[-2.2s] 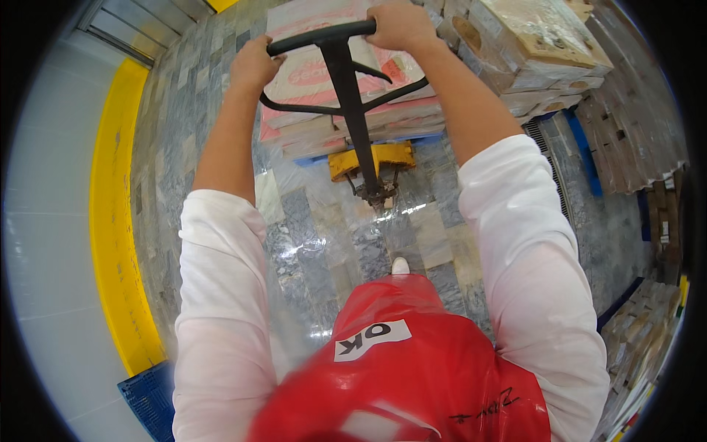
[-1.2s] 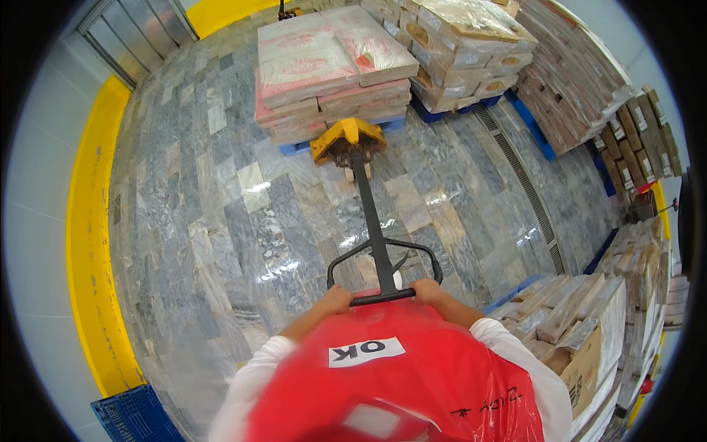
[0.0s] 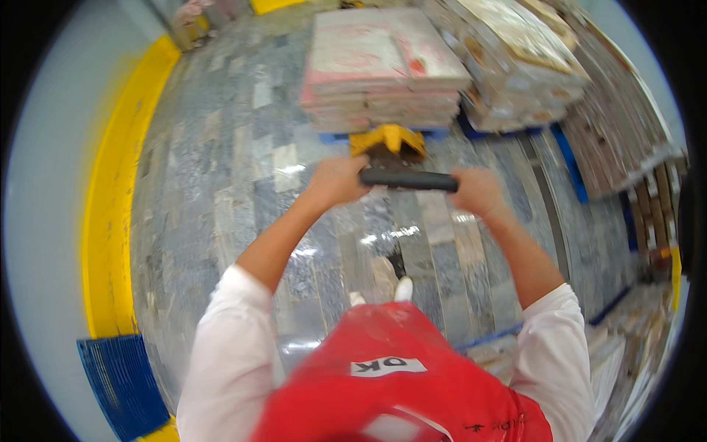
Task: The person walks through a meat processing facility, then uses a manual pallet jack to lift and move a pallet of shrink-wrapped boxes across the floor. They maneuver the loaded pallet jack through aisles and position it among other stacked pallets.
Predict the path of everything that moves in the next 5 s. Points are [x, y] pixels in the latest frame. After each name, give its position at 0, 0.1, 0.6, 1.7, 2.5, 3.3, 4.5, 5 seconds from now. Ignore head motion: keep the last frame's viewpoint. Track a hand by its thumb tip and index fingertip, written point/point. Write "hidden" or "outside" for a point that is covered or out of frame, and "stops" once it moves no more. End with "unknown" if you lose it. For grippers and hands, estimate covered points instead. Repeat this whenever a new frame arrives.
yellow manual pallet jack: [388, 148] [383, 156] [378, 152] [391, 148] [384, 150] [393, 152] [381, 160] [400, 169]
left hand: [372, 186]/[365, 175] [372, 143]/[366, 132] [361, 308]/[358, 299] [353, 294]/[349, 284] [355, 319]/[352, 310] [361, 264]/[356, 252] [310, 315]/[300, 306] [287, 363]/[280, 363]
right hand: [453, 196]/[457, 187] [454, 153]/[458, 143] [424, 310]/[426, 304] [422, 300]/[424, 293] [411, 321]/[414, 314] [446, 263]/[447, 255] [459, 95]/[457, 87] [423, 312]/[424, 310]

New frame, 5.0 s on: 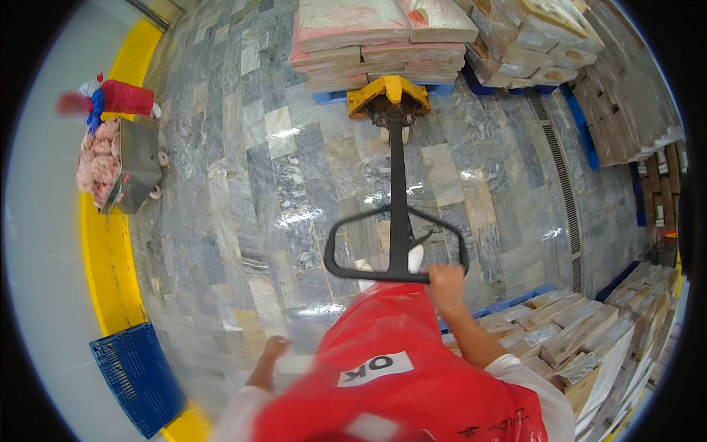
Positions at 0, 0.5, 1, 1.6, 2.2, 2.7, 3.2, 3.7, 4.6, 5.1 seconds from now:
yellow manual pallet jack: [390, 105] [397, 94] [391, 140] [377, 140] [349, 101] [312, 101] [345, 100] [325, 101] [313, 106] [315, 108]
left hand: [290, 336]/[284, 337] [280, 355]/[276, 355] [303, 313]/[295, 306] [293, 348]/[290, 347] [263, 372]/[262, 375] [271, 323]/[272, 327] [250, 360]/[254, 365] [260, 309]/[265, 312] [258, 307]/[260, 307] [258, 333]/[260, 338]
right hand: [432, 269]/[432, 268] [413, 294]/[416, 292] [485, 40]/[479, 25] [420, 292]/[430, 286] [386, 264]/[391, 257] [377, 134]/[384, 126] [370, 268]/[380, 262] [397, 55]/[406, 48] [397, 122]/[409, 112] [389, 154]/[395, 147]

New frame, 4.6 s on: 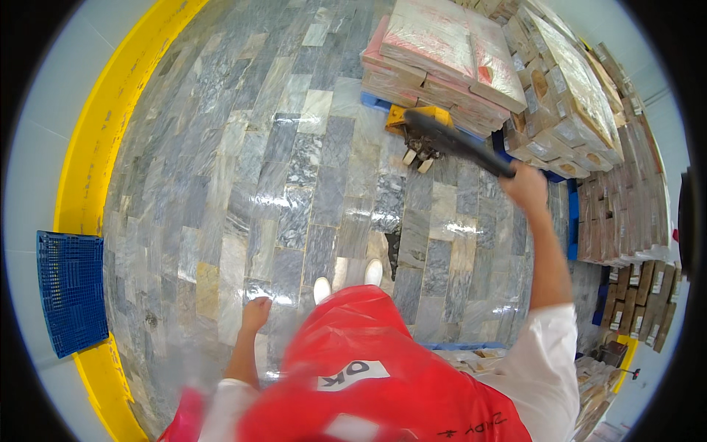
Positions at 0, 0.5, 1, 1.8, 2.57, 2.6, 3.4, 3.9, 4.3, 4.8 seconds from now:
yellow manual pallet jack: [423, 125] [422, 127] [430, 126] [435, 132] [431, 136] [432, 135] [454, 148] [457, 149] [462, 155] [457, 147]
left hand: [268, 301]/[267, 300] [255, 324]/[254, 329] [250, 333]/[251, 338] [258, 329]/[257, 333] [264, 322]/[262, 324] [262, 328]/[260, 330] [269, 296]/[266, 293] [303, 272]/[297, 259] [283, 290]/[278, 284] [274, 308]/[268, 301]
right hand: [500, 183]/[508, 177] [479, 205]/[486, 201] [402, 290]/[406, 284] [400, 288]/[404, 285] [460, 219]/[465, 214] [444, 243]/[448, 239] [469, 206]/[476, 203] [431, 259]/[435, 255] [470, 193]/[478, 193] [429, 258]/[436, 253]

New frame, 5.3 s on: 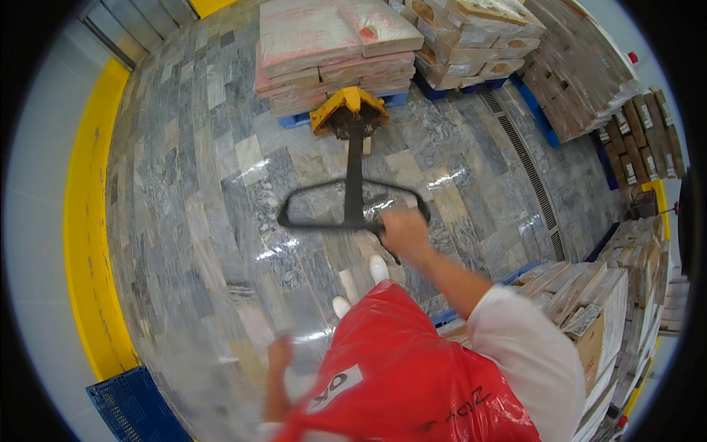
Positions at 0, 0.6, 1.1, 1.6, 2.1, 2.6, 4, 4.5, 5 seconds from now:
yellow manual pallet jack: [351, 115] [357, 115] [353, 117] [357, 112] [361, 114] [381, 109] [371, 112] [380, 113] [391, 117]
left hand: [293, 337]/[289, 336] [284, 328]/[281, 328] [310, 323]/[287, 302] [319, 129]/[299, 103] [331, 277]/[323, 262] [311, 192]/[311, 170] [341, 262]/[330, 254] [329, 159]/[323, 155] [322, 234]/[318, 225]
right hand: [386, 224]/[389, 217] [390, 104]/[399, 98] [387, 275]/[390, 268] [391, 122]/[406, 114] [391, 273]/[394, 265] [396, 190]/[400, 173] [404, 256]/[407, 252] [415, 160]/[417, 153] [402, 233]/[403, 225]

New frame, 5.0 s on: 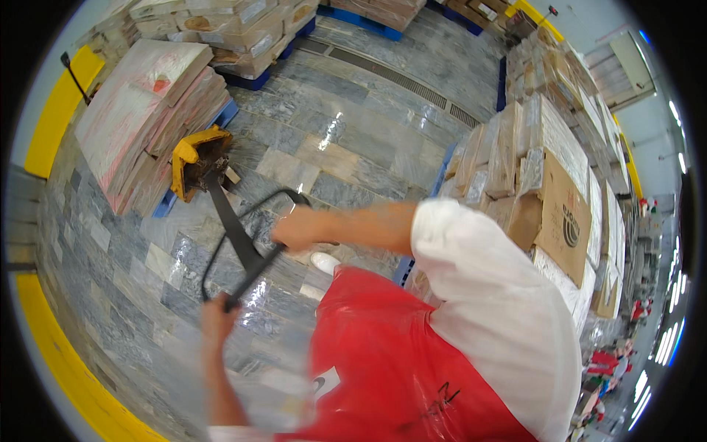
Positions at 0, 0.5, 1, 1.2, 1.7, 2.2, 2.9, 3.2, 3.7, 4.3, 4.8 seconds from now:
yellow manual pallet jack: [202, 161] [205, 157] [190, 160] [186, 171] [190, 171] [163, 179] [182, 172] [155, 189] [171, 181] [170, 181] [178, 191]
left hand: [238, 304]/[229, 299] [254, 311]/[248, 301] [198, 271]/[187, 265] [135, 220]/[124, 209] [311, 321]/[301, 318] [125, 199]/[113, 193] [313, 319]/[303, 314] [168, 229]/[159, 224] [251, 290]/[248, 286] [233, 294]/[225, 282] [214, 319]/[190, 306]
right hand: [292, 249]/[288, 240] [305, 255]/[301, 248] [251, 209]/[246, 196] [185, 154]/[185, 136] [341, 278]/[337, 272] [175, 130]/[173, 113] [346, 275]/[343, 267] [220, 157]/[218, 145] [299, 228]/[301, 225] [288, 216]/[283, 205] [318, 248]/[321, 233]

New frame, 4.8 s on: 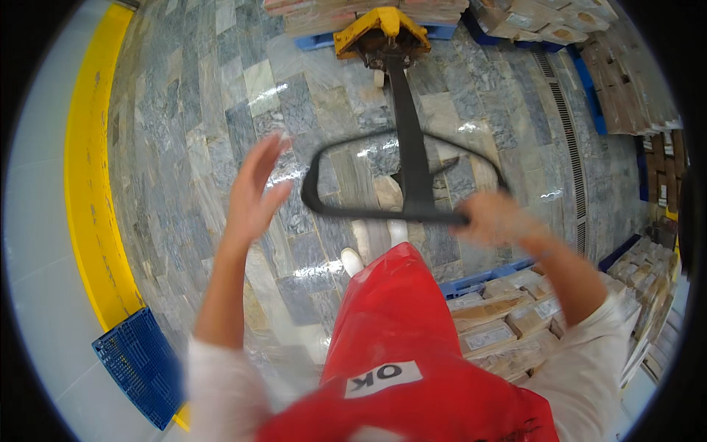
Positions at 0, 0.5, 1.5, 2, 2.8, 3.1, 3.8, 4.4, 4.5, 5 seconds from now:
yellow manual pallet jack: [384, 39] [366, 26] outside outside [296, 47] [284, 67] [197, 21] [33, 139] hidden hidden
blue pallet of shrink-wrapped pink and white boxes: [362, 11] [362, 11] outside outside outside outside hidden hidden hidden hidden
left hand: [294, 191]/[278, 148] [301, 357]/[288, 347] [282, 38]/[286, 15] [240, 3]/outside [254, 176]/[255, 167] [244, 203]/[244, 196] [105, 176]/[112, 149] unknown
right hand: [456, 233]/[466, 223] [384, 253]/[388, 249] [413, 39]/[435, 34] [336, 3]/outside [336, 209]/[345, 203] [331, 235]/[338, 230] [214, 202]/[241, 175] unknown

